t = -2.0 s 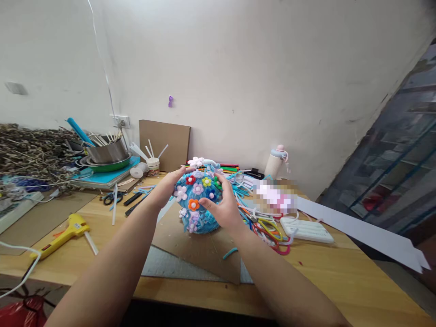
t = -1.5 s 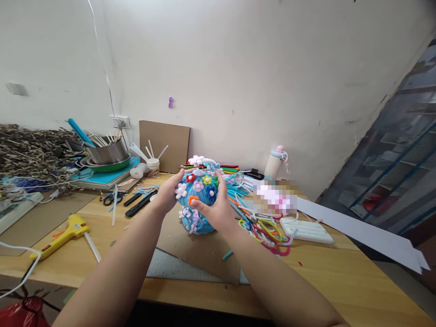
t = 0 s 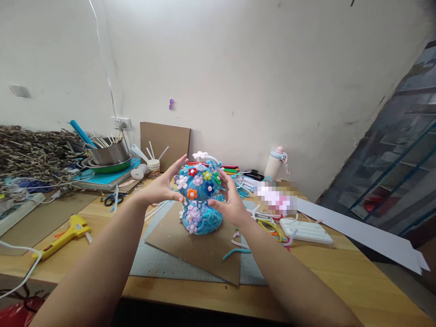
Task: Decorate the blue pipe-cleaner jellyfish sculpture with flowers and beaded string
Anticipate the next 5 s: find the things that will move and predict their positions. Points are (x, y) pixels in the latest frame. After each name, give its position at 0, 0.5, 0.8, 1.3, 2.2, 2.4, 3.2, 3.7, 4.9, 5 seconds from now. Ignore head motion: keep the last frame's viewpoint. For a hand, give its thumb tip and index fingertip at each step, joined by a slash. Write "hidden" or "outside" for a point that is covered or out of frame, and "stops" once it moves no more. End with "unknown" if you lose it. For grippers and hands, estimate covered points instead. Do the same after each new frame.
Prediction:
left hand: (186, 200)/(187, 157) (188, 194)/(193, 169) (190, 193)/(198, 174) (187, 190)/(201, 178) (192, 196)/(197, 174) (191, 195)/(197, 177) (199, 148)/(199, 150) (198, 157)/(200, 160) (202, 158)/(201, 162) (202, 158)/(202, 162)
right hand: (208, 202)/(220, 172) (200, 198)/(216, 168) (201, 196)/(216, 167) (198, 194)/(213, 167) (202, 197)/(213, 169) (201, 196)/(212, 170) (220, 162)/(218, 152) (204, 162)/(200, 159) stops

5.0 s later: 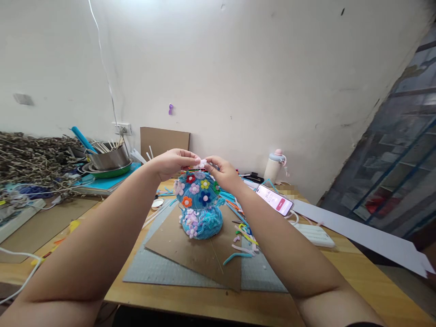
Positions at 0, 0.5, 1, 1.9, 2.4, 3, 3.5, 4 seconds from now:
blue pipe-cleaner jellyfish sculpture with flowers: (200, 200) (199, 199) (199, 201) (199, 201) (198, 200) (199, 194) stops
left hand: (201, 162)/(201, 166) (198, 154)/(197, 164) (194, 168)/(187, 174) (198, 162)/(195, 166) (201, 160)/(203, 163) (203, 161)/(202, 161) (202, 164)/(200, 164) (199, 163)/(201, 165)

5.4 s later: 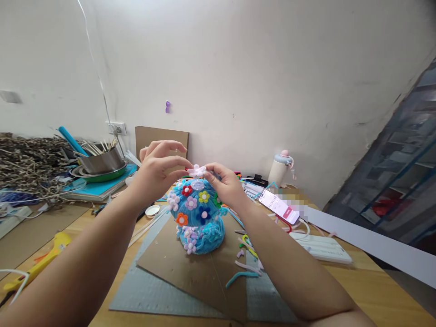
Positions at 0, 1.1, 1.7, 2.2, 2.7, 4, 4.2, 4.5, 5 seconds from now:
brown cardboard base sheet: (201, 268) (200, 263) (208, 256) (202, 254) stops
long white pipe cleaner: hidden hidden hidden hidden (289, 203) (218, 277) (217, 278) (218, 280) (214, 280)
left hand: (190, 170)/(190, 171) (179, 216)/(187, 215) (181, 223)/(181, 221) (174, 226)/(171, 223) (165, 232)/(159, 224) (200, 258)/(193, 274) (197, 254)/(194, 267) (217, 281)/(214, 291) (211, 267)/(217, 273)
right hand: (204, 172)/(201, 173) (231, 226)/(222, 227) (228, 216)/(220, 219) (262, 210)/(260, 216) (297, 196)/(306, 192) (227, 279)/(225, 284) (226, 278)/(224, 283) (226, 278)/(224, 282) (221, 290)/(219, 298)

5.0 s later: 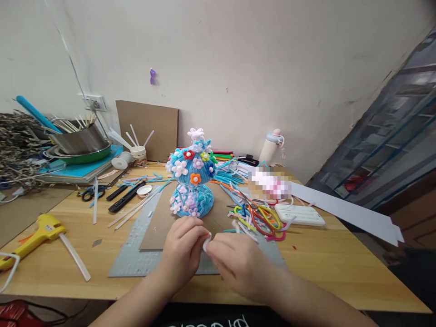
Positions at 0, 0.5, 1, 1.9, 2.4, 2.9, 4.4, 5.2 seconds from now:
long white pipe cleaner: (206, 243) (208, 244) (208, 243) (206, 246) (209, 240) (206, 240) (225, 278) (191, 317)
left hand: (204, 233)/(209, 238) (204, 239)/(213, 243) (205, 242)/(215, 246) (202, 240)/(210, 244) (201, 240)/(209, 244) (200, 239)/(204, 245) (208, 236)/(206, 241) (209, 266)/(212, 271)
right hand: (213, 251)/(211, 257) (216, 247)/(213, 255) (215, 247)/(216, 254) (214, 253)/(213, 259) (215, 253)/(216, 261) (212, 249)/(216, 261) (216, 242)/(213, 248) (215, 265)/(218, 275)

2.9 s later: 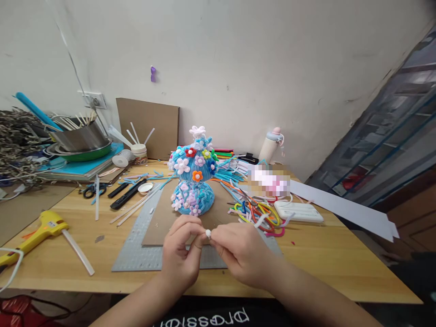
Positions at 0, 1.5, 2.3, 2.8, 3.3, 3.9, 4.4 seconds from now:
long white pipe cleaner: (208, 234) (228, 269) (196, 305) (216, 260) (210, 261) (194, 284) (187, 278)
left hand: (203, 233)/(206, 239) (211, 230)/(209, 235) (212, 258)/(215, 263) (210, 254)/(209, 265) (206, 260)/(206, 267) (207, 250)/(215, 251) (213, 252)/(208, 260)
right hand: (214, 243)/(218, 254) (219, 236)/(216, 242) (218, 258)/(221, 266) (219, 262)/(218, 264) (208, 263)/(212, 261) (216, 249)/(216, 250) (212, 256)/(214, 261)

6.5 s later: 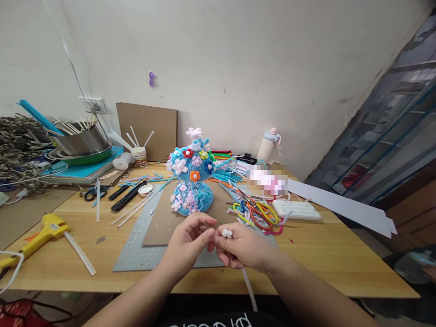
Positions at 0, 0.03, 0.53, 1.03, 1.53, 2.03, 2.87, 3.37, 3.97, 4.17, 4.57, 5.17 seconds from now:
long white pipe cleaner: (244, 271) (245, 271) (248, 262) (259, 265) (260, 215) (263, 241) (270, 245) (271, 233) (259, 211) (256, 206) (245, 213) (244, 222)
red-handled scissors: (257, 214) (257, 214) (264, 205) (269, 198) (274, 193) (272, 237) (255, 235) (251, 236) (255, 218) (246, 216) stops
small white pipe-cleaner bead: hidden hidden hidden hidden hidden hidden hidden hidden (230, 225) (168, 235) hidden hidden
left hand: (217, 230)/(216, 226) (219, 231)/(217, 227) (223, 231)/(218, 234) (238, 231)/(231, 233) (241, 205)/(242, 208) (241, 208)/(241, 212) (241, 218)/(235, 223) (239, 218)/(235, 224) (229, 225)/(224, 228) (170, 236)/(168, 243) (145, 250)/(148, 260) (142, 258)/(146, 263)
right hand: (210, 238)/(213, 250) (211, 238)/(215, 251) (239, 224)/(234, 223) unknown

